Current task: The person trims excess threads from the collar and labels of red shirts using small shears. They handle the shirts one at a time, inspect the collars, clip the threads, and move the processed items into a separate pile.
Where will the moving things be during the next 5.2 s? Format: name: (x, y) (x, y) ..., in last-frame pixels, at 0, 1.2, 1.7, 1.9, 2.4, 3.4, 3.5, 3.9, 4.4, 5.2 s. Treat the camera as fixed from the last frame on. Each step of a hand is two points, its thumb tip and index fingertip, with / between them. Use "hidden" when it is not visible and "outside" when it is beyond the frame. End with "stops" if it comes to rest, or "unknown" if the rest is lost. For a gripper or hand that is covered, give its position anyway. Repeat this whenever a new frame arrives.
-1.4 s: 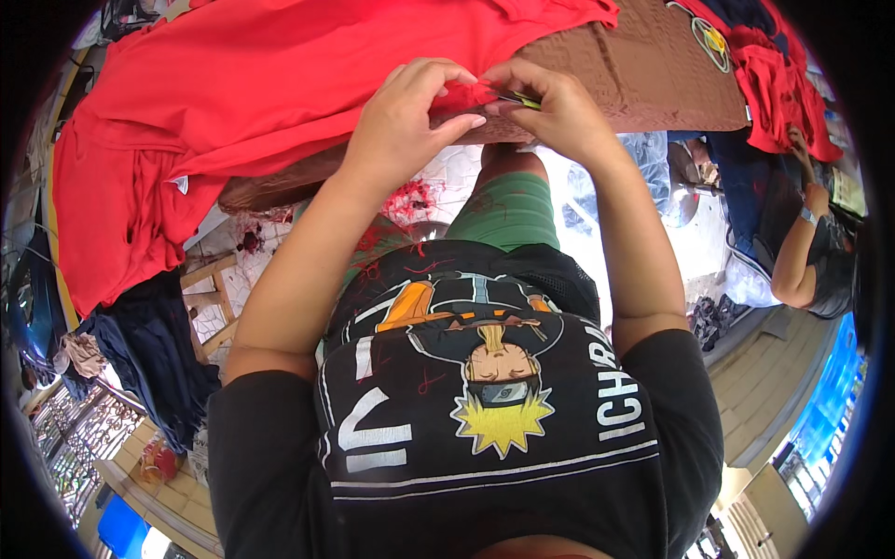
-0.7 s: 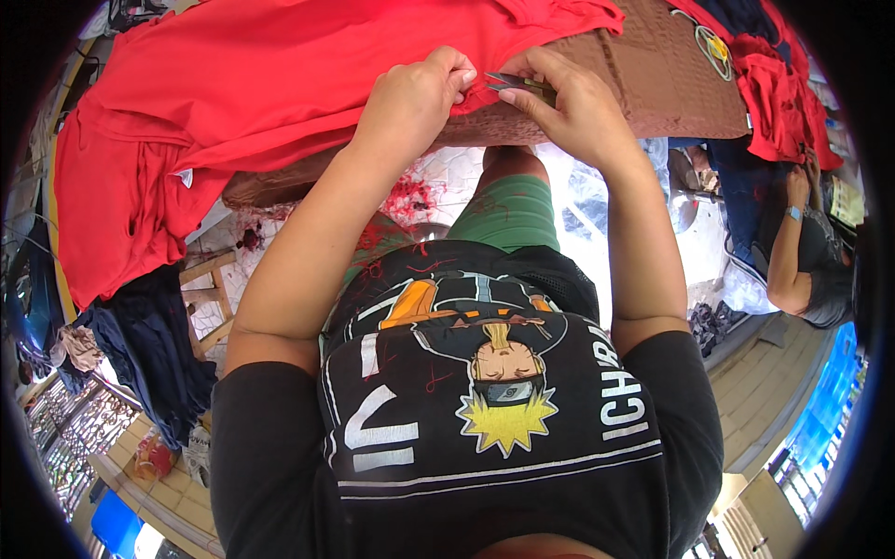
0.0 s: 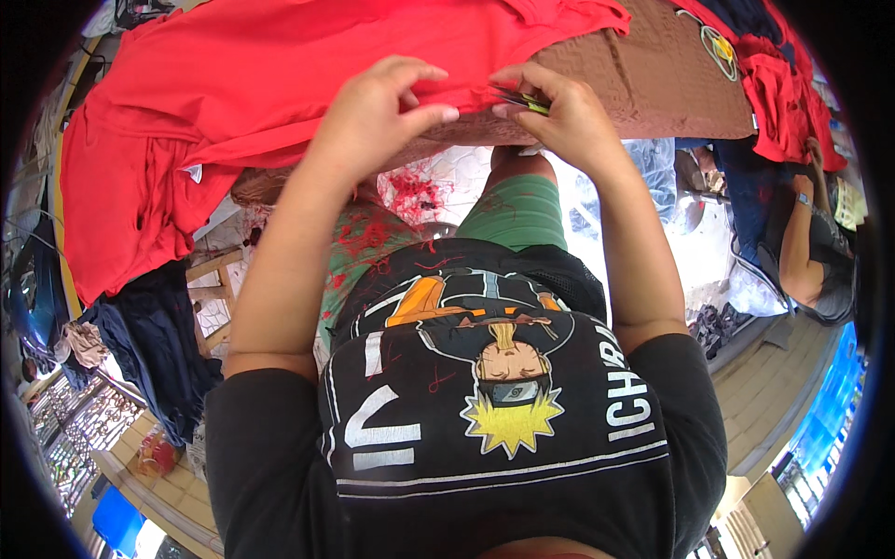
small yellow-handled thread snips: (524, 101) (534, 83) (517, 87) (516, 79) (537, 81) (528, 88) (525, 92) (512, 89) (528, 112) (528, 99)
left hand: (448, 113)/(440, 81) (464, 77)/(466, 56) (463, 75)/(455, 60) (458, 63)/(454, 52) (484, 77)/(492, 55) (460, 66)/(465, 65) (462, 65)/(466, 63) (470, 72)/(470, 64) (421, 119)/(431, 97) (380, 86)/(394, 124)
right hand: (499, 111)/(504, 81) (504, 70)/(506, 70) (478, 83)/(492, 71) (483, 74)/(489, 72) (500, 76)/(497, 75) (512, 96)/(516, 77) (511, 99)/(512, 81) (502, 95)/(506, 81) (501, 128)/(505, 86) (494, 101)/(507, 84)

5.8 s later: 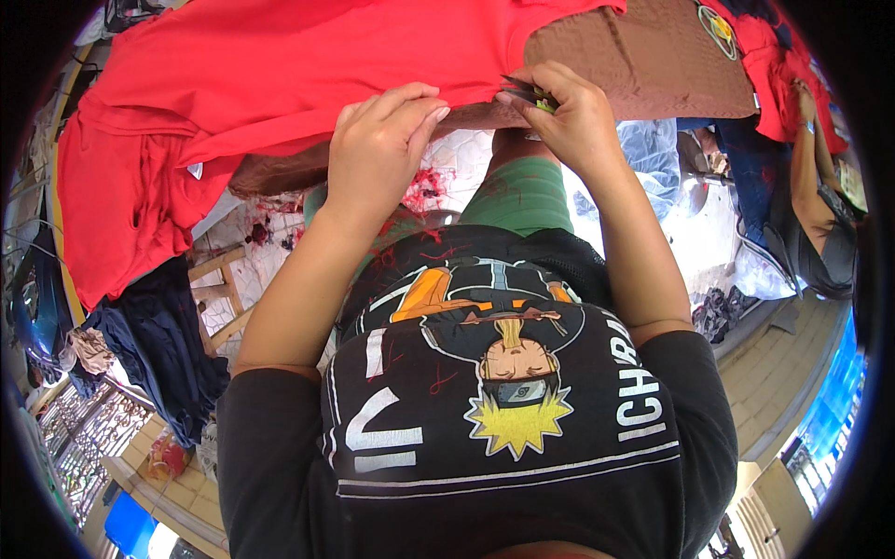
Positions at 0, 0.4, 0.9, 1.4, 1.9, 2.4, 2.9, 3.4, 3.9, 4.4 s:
red shirt with logo patch: (319, 64) (322, 74) (326, 76) (326, 71) (313, 52) (325, 52) (325, 52) (318, 30) (296, 31) (329, 38)
small yellow-handled thread snips: (534, 95) (507, 119) (501, 132) (496, 124) (493, 77) (538, 75) (736, 38) (544, 45) (524, 41) (563, 45)
left hand: (437, 116)/(436, 106) (447, 148)/(445, 139) (450, 156)/(453, 143) (452, 157)/(453, 147) (400, 60)/(424, 60) (429, 108)/(448, 126) (446, 102)/(483, 81) (489, 47)/(495, 32) (478, 21)/(457, 15) (467, 77)/(453, 47)
right hand: (504, 99)/(514, 75) (498, 129)/(509, 108) (492, 141)/(501, 125) (491, 131)/(499, 118) (475, 85)/(478, 68) (517, 83)/(523, 57) (688, 18)/(704, 5) (502, 46)/(493, 76) (484, 50)/(482, 52) (523, 33)/(519, 53)

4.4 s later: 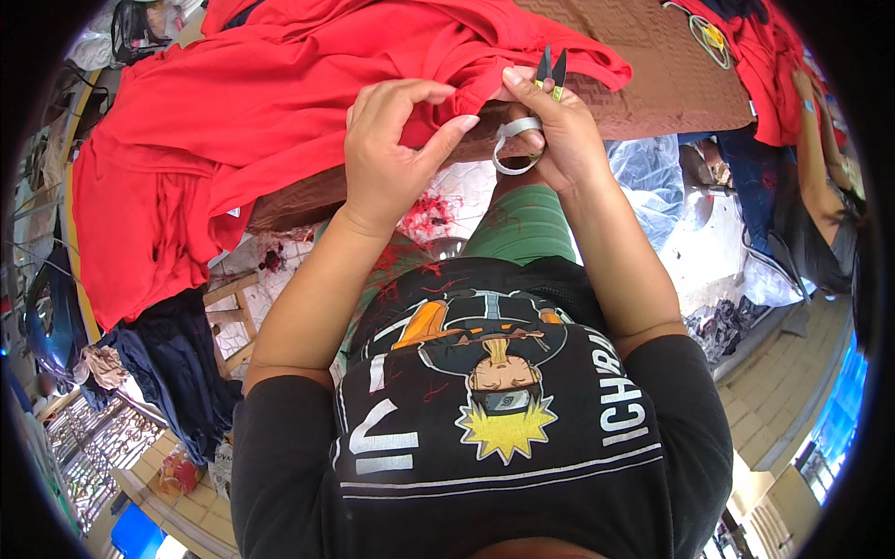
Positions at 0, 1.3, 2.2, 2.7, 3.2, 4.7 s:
red shirt with logo patch: (329, 87) (334, 86) (332, 91) (371, 94) (371, 94) outside
small yellow-handled thread snips: (550, 81) (549, 102) (501, 118) (681, 55) (654, 50) (697, 56)
left hand: (460, 120)/(444, 92) (476, 115)/(466, 104) (466, 112)/(460, 112) outside (351, 261)/(359, 234) (246, 68)/(249, 63)
right hand: (511, 73)/(508, 92) (515, 92)/(515, 117) (506, 132)/(519, 120) (656, 52)/(669, 30) (634, 50)/(645, 33) (675, 40)/(670, 30)

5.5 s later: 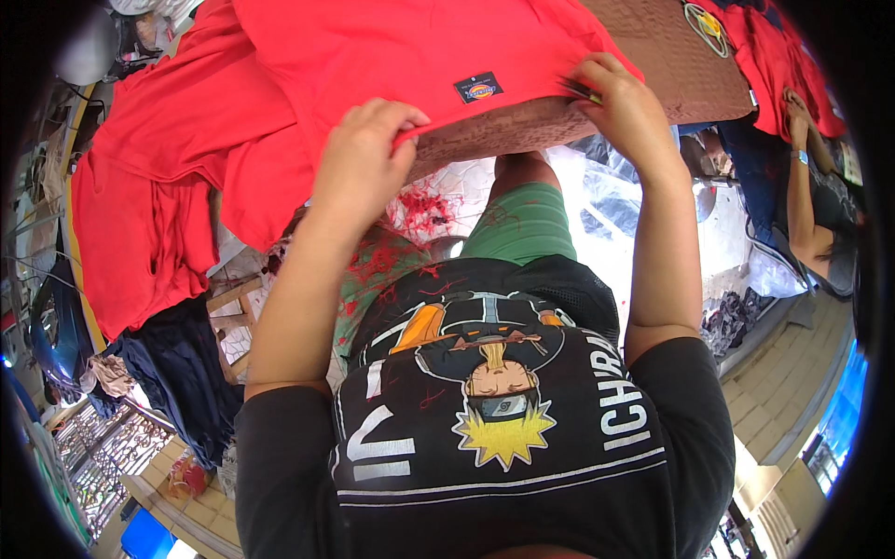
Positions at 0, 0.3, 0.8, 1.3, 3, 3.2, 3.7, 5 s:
red shirt with logo patch: (371, 67) (368, 31) (334, 56) (308, 80) (328, 71) (327, 81) (328, 67) (360, 19)
small yellow-handled thread snips: (585, 92) (612, 38) (684, 42) (574, 70) (503, 105) (499, 111) (641, 173) hidden
clear plastic bag: (604, 182) (604, 182) (604, 182) (604, 182) (604, 182) (604, 182) (630, 184) (642, 178)
left hand: (410, 141)/(411, 120) (364, 61)/(367, 53) (406, 152)/(364, 84) (389, 109)/(380, 102) (449, 121)/(451, 107) (460, 132)/(462, 120) (452, 102)/(443, 99) (424, 69)/(415, 62)
right hand: (580, 96)/(578, 73) (583, 38)/(591, 32) (662, 24)/(668, 18) (526, 71)/(528, 49) (466, 111)/(468, 118) (470, 117)/(473, 117) (636, 170)/(634, 164) (609, 201)/(600, 196)

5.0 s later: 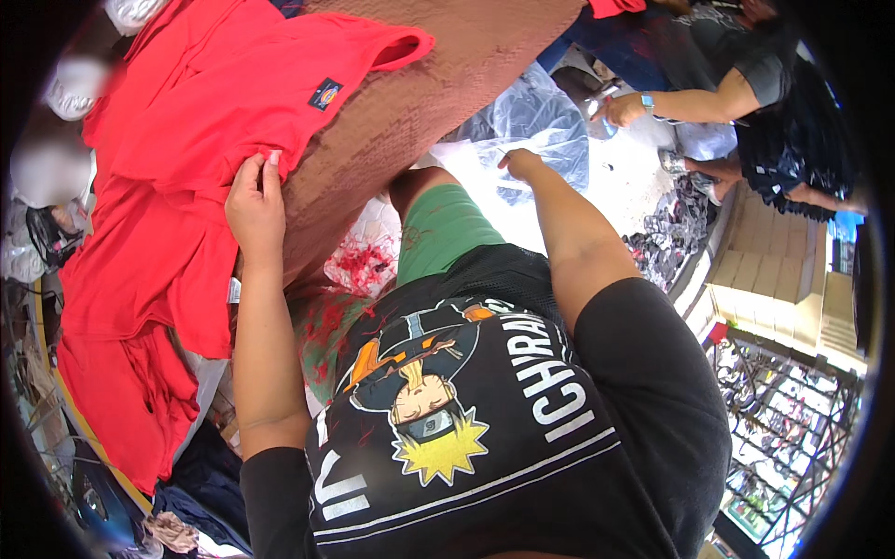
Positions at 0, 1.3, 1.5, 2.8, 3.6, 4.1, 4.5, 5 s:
clear plastic bag: (524, 129) (533, 136) (532, 126) (525, 137) (521, 114) (454, 157) hidden hidden
left hand: (271, 155)/(265, 153) (271, 162)/(273, 160) (253, 182)/(254, 181) (278, 160)/(272, 160) (273, 160)/(272, 160) (277, 160)/(275, 159) (276, 160)/(271, 159) (273, 161)/(268, 161)
right hand: (509, 167)/(500, 166) (487, 191)/(481, 187) (472, 174)/(473, 179) (492, 173)/(487, 177) (480, 171)/(476, 175) (480, 174)/(475, 175) (460, 182)/(454, 185) (466, 190)/(460, 186)

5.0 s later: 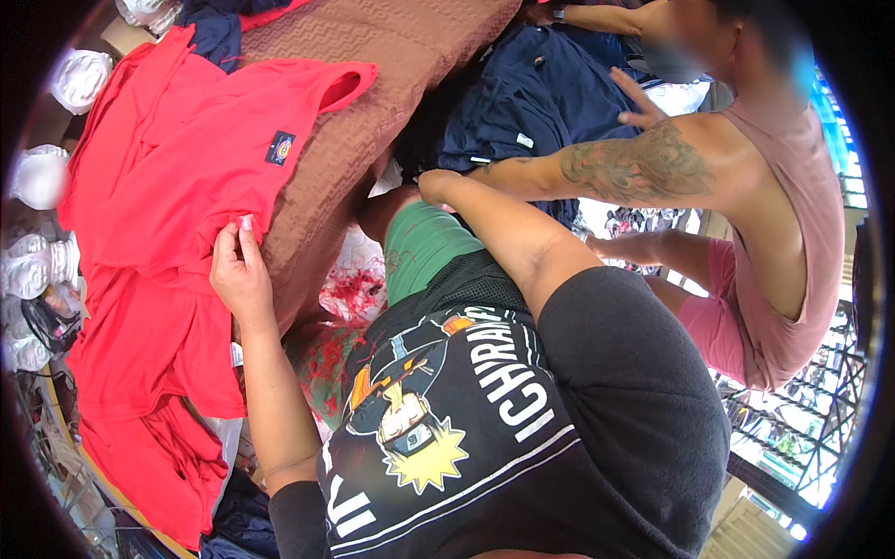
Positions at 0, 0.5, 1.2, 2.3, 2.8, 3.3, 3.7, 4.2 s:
red shirt with logo patch: (168, 210) (164, 208) (164, 208) (178, 248) (181, 260) (195, 265) stops
small yellow-handled thread snips: hidden hidden hidden (305, 177) (302, 168) (318, 200) (315, 190) (307, 193)
left hand: (246, 222)/(241, 221) (213, 253)/(191, 238) outside (277, 251)/(265, 216) (285, 224)/(277, 225) (278, 216)/(272, 226) (295, 230)/(288, 218) (284, 221)/(275, 236)
right hand: (443, 205)/(436, 202) (431, 190)/(423, 187) (456, 102)/(421, 105) (290, 201)/(286, 198) (285, 191)/(277, 190) (295, 238)/(299, 218) (293, 216)/(295, 205) (299, 211)/(294, 192)

